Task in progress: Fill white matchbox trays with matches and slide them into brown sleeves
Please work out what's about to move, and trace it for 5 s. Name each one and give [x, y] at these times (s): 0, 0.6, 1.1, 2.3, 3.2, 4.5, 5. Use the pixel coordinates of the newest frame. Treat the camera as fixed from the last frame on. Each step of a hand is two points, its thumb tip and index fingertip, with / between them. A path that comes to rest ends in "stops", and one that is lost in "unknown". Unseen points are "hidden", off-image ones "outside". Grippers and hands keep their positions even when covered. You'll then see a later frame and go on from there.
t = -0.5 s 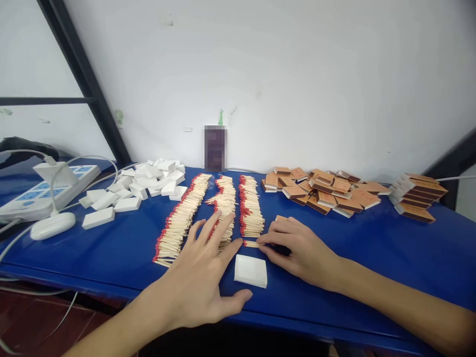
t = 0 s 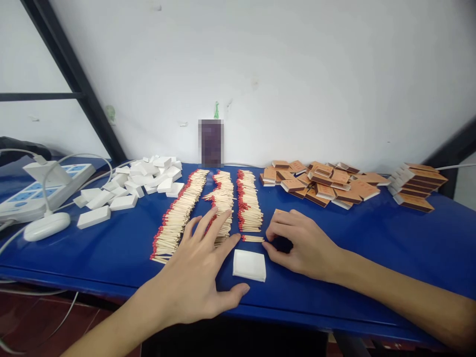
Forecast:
white matchbox tray: [249, 265] [249, 265] [249, 265] [249, 266] [248, 266] [254, 271] [255, 276]
small bunch of red-tipped matches: [253, 239] [252, 239] [251, 240] [249, 241] [249, 244] [249, 244] [251, 250]
left hand: [241, 284]/[241, 237] [240, 285]/[241, 237] [238, 269]/[221, 282] [237, 271]/[240, 255] [239, 272]/[243, 259] [242, 281]/[247, 272] [241, 287]/[247, 277]
right hand: [266, 241]/[274, 246] [268, 241]/[268, 247] [261, 241]/[257, 241] [261, 240]/[255, 243] [261, 245]/[256, 250] [260, 248]/[257, 251] [260, 250]/[258, 254]

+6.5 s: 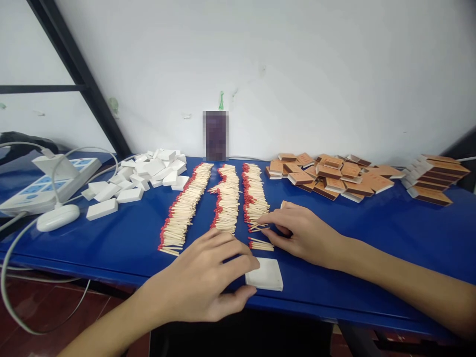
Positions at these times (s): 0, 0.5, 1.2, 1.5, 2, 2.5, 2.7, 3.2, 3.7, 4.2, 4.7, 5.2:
left hand: [250, 283]/[258, 273] [249, 286]/[252, 257] [250, 285]/[253, 260] stops
right hand: [265, 229]/[263, 235] [265, 229]/[262, 234] [265, 228]/[263, 233] [264, 228]/[263, 233] [266, 230]/[268, 235] [264, 232]/[264, 236] [264, 232]/[262, 236] [265, 232]/[261, 235] [265, 233]/[263, 235] [266, 237]/[260, 239] [266, 238]/[261, 241] [268, 242]/[260, 245]

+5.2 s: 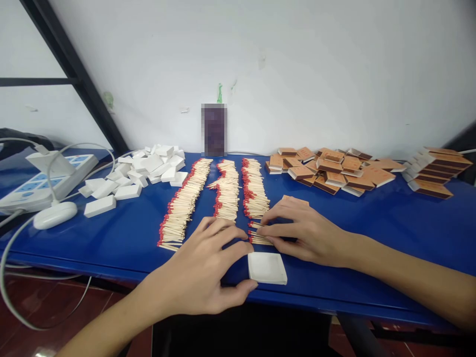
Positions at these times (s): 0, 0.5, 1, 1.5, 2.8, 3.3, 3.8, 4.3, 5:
right hand: [269, 237]/[260, 240] [268, 239]/[259, 239] [267, 235]/[258, 235] [264, 238]/[255, 236] [263, 245]/[255, 241] [262, 243]/[261, 232] [260, 243]/[258, 236] [263, 242]/[259, 238] [262, 239]/[260, 238]

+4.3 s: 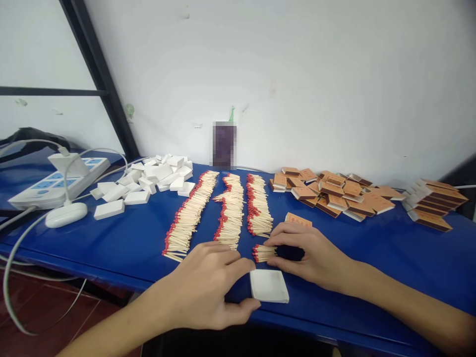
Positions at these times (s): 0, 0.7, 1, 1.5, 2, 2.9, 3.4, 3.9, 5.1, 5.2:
right hand: [267, 260]/[263, 255] [267, 256]/[264, 256] [266, 256]/[264, 257] [267, 255]/[263, 257] [271, 256]/[267, 260] [268, 254]/[265, 257] [271, 253]/[263, 255] [274, 254]/[267, 259] [279, 250]/[272, 258] [280, 250]/[272, 256]

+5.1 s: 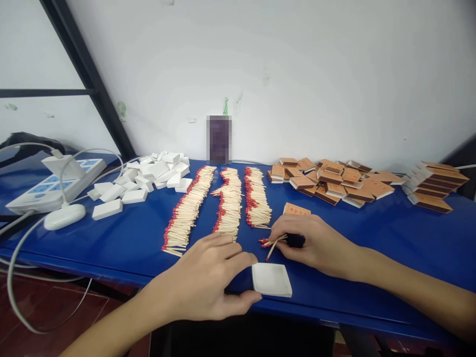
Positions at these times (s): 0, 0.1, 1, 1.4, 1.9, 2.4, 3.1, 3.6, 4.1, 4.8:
white matchbox tray: [271, 280] [272, 282] [279, 266] [276, 267] [276, 270] [276, 270] [275, 274] [273, 270] [267, 268] [267, 266]
small bunch of red-tipped matches: [271, 243] [272, 242] [273, 236] [272, 235] [273, 236] [270, 235] [271, 239] [278, 246] [268, 269] [269, 267]
left hand: [256, 294]/[256, 268] [256, 294]/[256, 269] [284, 299]/[275, 260] [275, 284]/[275, 257] [288, 301]/[274, 254] [285, 319]/[278, 283] [268, 293]/[273, 268] [258, 282]/[254, 268] [263, 276]/[258, 265] [264, 275]/[261, 263]
right hand: [277, 240]/[271, 248] [278, 240]/[271, 246] [278, 236]/[271, 239] [278, 234]/[271, 238] [277, 235]/[271, 239] [275, 234]/[269, 239] [278, 238]/[271, 243] [282, 245]/[278, 253] [273, 266]/[266, 274] [270, 267]/[267, 275]

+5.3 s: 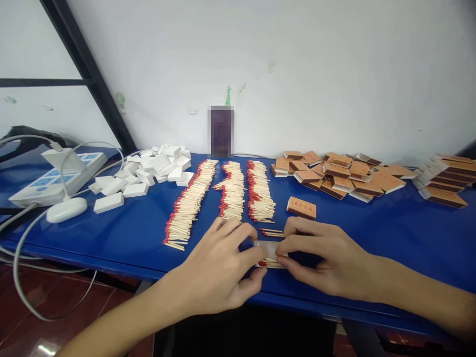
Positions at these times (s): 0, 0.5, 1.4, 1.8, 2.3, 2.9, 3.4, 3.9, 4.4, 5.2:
white matchbox tray: [270, 254] [273, 255] [282, 266] [276, 258] stops
small bunch of red-tipped matches: [270, 263] [274, 264] [282, 271] [277, 265] [281, 263] [282, 263] [279, 263] [273, 260] [271, 262] [274, 265]
few loose red-tipped matches: [272, 232] [272, 232] [272, 232] [271, 232] [272, 235] [275, 236] [276, 235] [276, 254] hidden hidden
left hand: [263, 264]/[268, 255] [265, 266]/[268, 258] [265, 271]/[275, 262] [263, 268]/[270, 261] [264, 270]/[281, 261] [265, 268]/[283, 260] [265, 269]/[276, 258] [263, 264]/[270, 247] [266, 266]/[272, 253] [265, 265]/[265, 261]
right hand: [284, 253]/[281, 263] [280, 246]/[283, 254] [284, 230]/[276, 230] [280, 234]/[280, 237] [280, 231]/[283, 239] [284, 235]/[291, 242] [286, 238]/[296, 244] [289, 251]/[297, 261] [285, 254]/[284, 263] [285, 256]/[287, 254]

